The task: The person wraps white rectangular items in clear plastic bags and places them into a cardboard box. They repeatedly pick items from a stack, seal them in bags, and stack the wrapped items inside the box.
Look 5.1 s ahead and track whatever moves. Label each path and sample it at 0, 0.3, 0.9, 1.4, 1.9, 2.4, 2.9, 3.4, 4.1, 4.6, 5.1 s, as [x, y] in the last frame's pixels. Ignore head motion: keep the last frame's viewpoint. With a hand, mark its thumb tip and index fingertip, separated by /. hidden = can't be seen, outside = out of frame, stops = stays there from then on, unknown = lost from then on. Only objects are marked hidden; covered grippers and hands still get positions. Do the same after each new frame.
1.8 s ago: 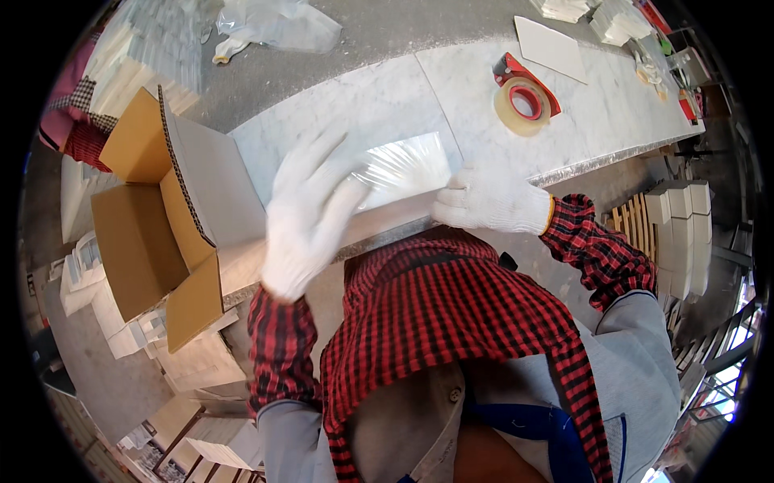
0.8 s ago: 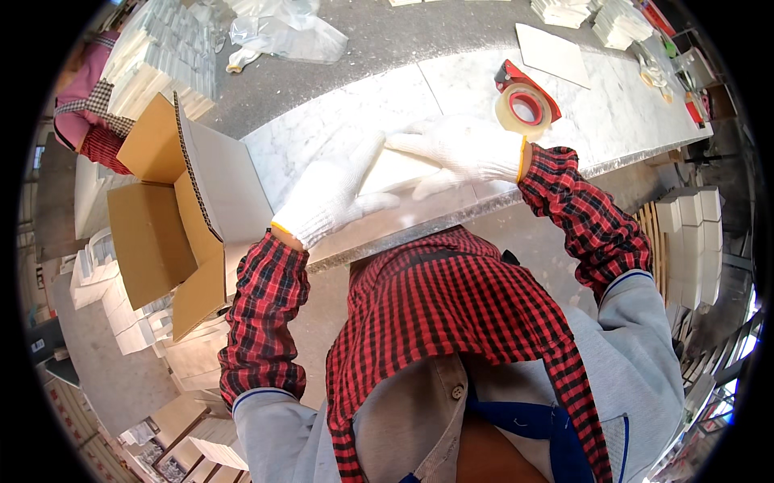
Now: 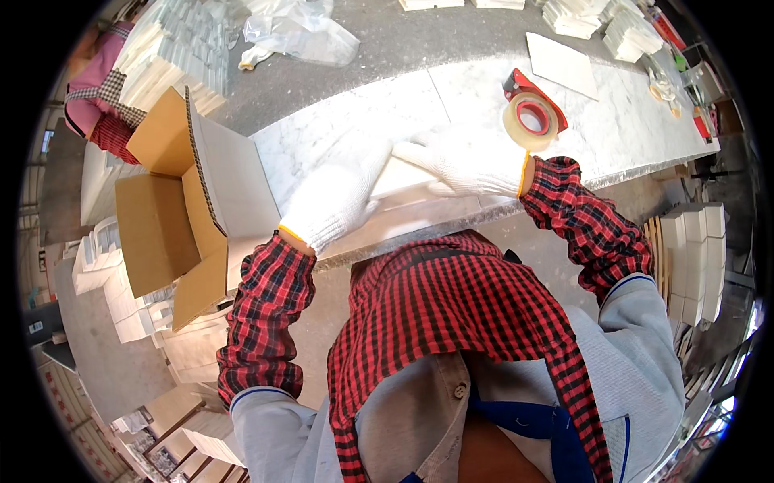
stack of white marble tiles: [405, 181] [406, 179] [404, 179] [404, 181] [401, 179] [401, 191] [397, 190] [395, 188] [394, 187] [407, 201] [404, 202]
clear plastic wrap: [405, 175] [406, 173] [404, 173] [404, 174] [401, 172] [401, 186] [397, 185] [395, 183] [394, 181] [407, 191] [404, 191]
white marble tile: [405, 174] [406, 172] [405, 172] [404, 173] [401, 170] [400, 184] [397, 181] [396, 179] [393, 179] [405, 202] [404, 204]
left hand: [372, 195]/[380, 143] [397, 189]/[386, 150] [378, 187]/[386, 162] [372, 188]/[380, 160] [368, 194]/[374, 155] [391, 235]/[384, 172] [383, 230]/[381, 178] [371, 226]/[391, 210] [370, 179]/[357, 178] [389, 212]/[356, 181] [388, 217]/[355, 178]
right hand: [421, 184]/[404, 151] [414, 185]/[401, 160] [418, 191]/[393, 148] [419, 185]/[390, 148] [415, 189]/[398, 157] [417, 217]/[398, 158] [418, 202]/[399, 164] [423, 207]/[400, 165] [415, 144]/[426, 156] [421, 180]/[430, 154] [420, 184]/[427, 155]

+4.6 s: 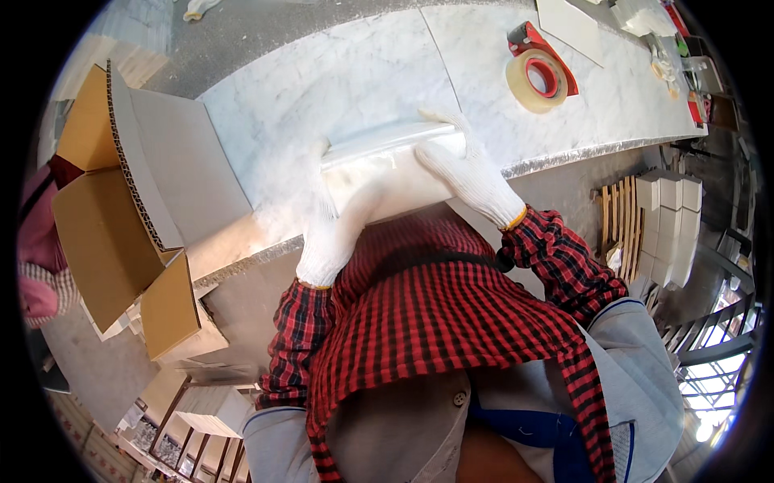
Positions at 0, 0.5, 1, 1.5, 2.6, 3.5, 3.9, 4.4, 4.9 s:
clear plastic wrap: [393, 161] [390, 161] [381, 155] [379, 146] [372, 102] hidden hidden hidden [364, 102]
white marble tile: [394, 179] [390, 180] [381, 173] [381, 155] [379, 164] [367, 88] [354, 79] [339, 71] [302, 25]
left hand: [372, 188]/[327, 146] [372, 196]/[326, 143] [362, 185]/[319, 142] [342, 187]/[316, 129] [337, 99]/[341, 100] [302, 104]/[298, 77] [364, 133]/[275, 59] [319, 98]/[254, 56] [223, 52]/[208, 20]
right hand: [413, 150]/[420, 114] [411, 155]/[417, 114] [405, 146]/[410, 114] [440, 182]/[418, 136] [425, 194]/[387, 150] [402, 128]/[382, 73] [393, 124]/[370, 63] [384, 121]/[361, 53] [347, 72]/[319, 8]

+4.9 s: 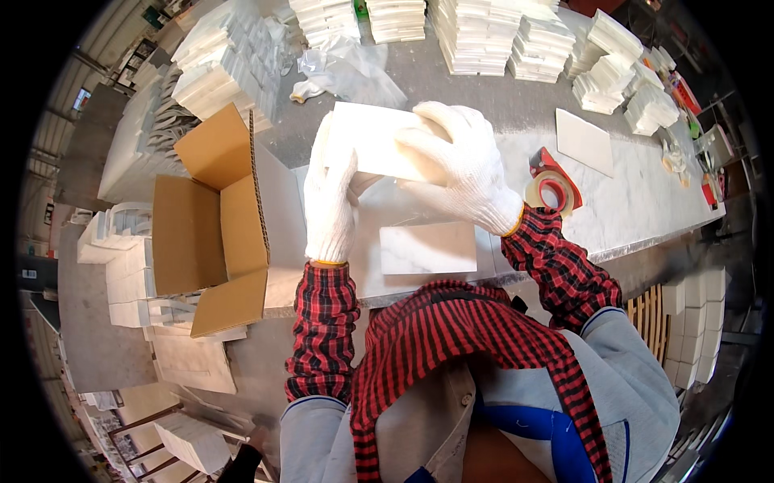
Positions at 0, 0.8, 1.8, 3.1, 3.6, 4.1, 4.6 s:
white marble tile: [389, 144] [386, 105] [402, 71] outside outside outside outside
left hand: [345, 145]/[332, 118] [362, 109]/[359, 74] [393, 95]/[370, 56] [385, 179]/[379, 159] [387, 178]/[379, 160] [401, 173]/[396, 153] [388, 181]/[381, 162]
right hand: [410, 178]/[401, 137] [412, 107]/[399, 85] [433, 84]/[439, 47] outside outside outside outside

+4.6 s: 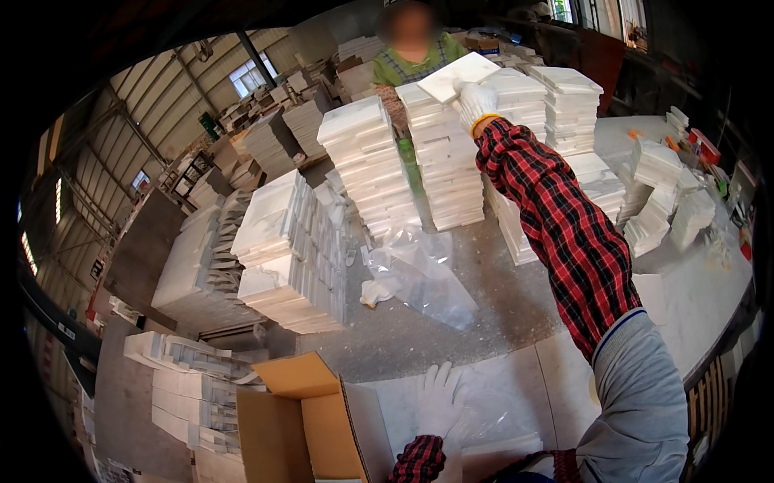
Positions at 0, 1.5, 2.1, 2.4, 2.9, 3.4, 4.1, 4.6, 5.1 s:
right hand: [450, 84]/[456, 82] [429, 91]/[436, 82] [507, 254]/[490, 244] [563, 262]/[550, 254] [493, 154]/[483, 150] [451, 146]/[452, 145] [451, 152]/[449, 145] [474, 125]/[473, 124] [454, 160]/[445, 147]

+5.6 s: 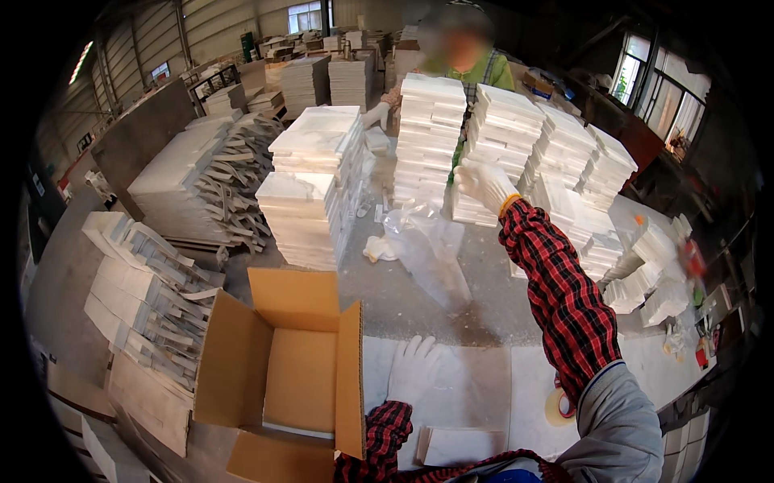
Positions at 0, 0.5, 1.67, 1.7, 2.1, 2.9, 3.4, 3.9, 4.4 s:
white marble tile with gray veins: hidden hidden hidden hidden hidden [374, 95] [440, 266] [494, 453] [461, 450]
left hand: [438, 363]/[438, 347] [434, 364]/[435, 349] [438, 364]/[437, 350] [437, 364]/[436, 350] [436, 364]/[435, 351] [435, 364]/[435, 348] [425, 360]/[425, 344] [423, 362]/[427, 349] [427, 474]/[454, 429]
right hand: [465, 160]/[465, 164] [447, 171]/[448, 170] [438, 170]/[430, 179] [437, 174]/[429, 182] [431, 193]/[422, 197] [433, 121]/[412, 141] [491, 192]/[477, 192] [525, 442]/[516, 439] [490, 458]/[500, 422]

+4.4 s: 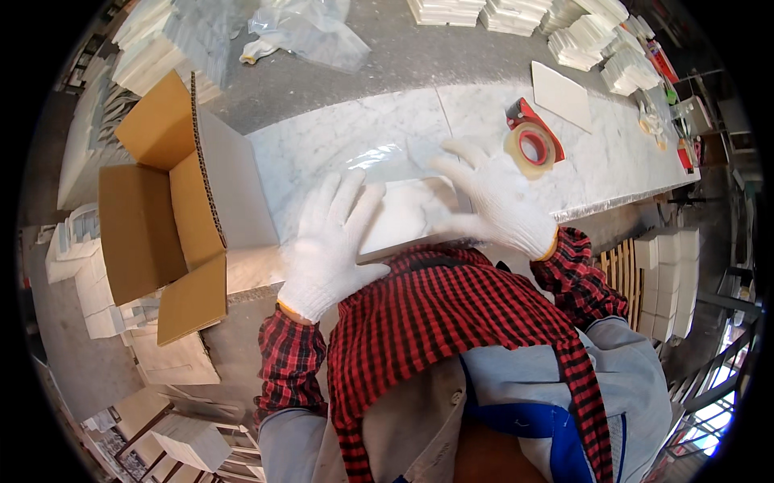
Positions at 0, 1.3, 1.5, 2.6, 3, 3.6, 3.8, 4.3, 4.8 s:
clear plastic wrap: [389, 159] [387, 161] [384, 154] [407, 217] [409, 210] [409, 216] [407, 214] [393, 207] [401, 207]
white marble tile with gray veins: [403, 214] [400, 218] [400, 218] [400, 218] [407, 209] [399, 216] [396, 214] [385, 211] [404, 230]
left hand: [375, 261]/[373, 182] [326, 188]/[301, 174] [370, 175]/[338, 135] [404, 232]/[403, 178] [397, 242]/[388, 175] [388, 238]/[393, 179] [388, 243]/[387, 178] [374, 217]/[348, 204] [394, 257]/[339, 184]
right hand: [443, 217]/[435, 158] [416, 145]/[413, 127] [429, 132]/[418, 103] [407, 231]/[411, 189] [429, 231]/[417, 187] [425, 220]/[409, 181] [420, 239]/[404, 179] [419, 187]/[411, 186] [423, 247]/[430, 181]

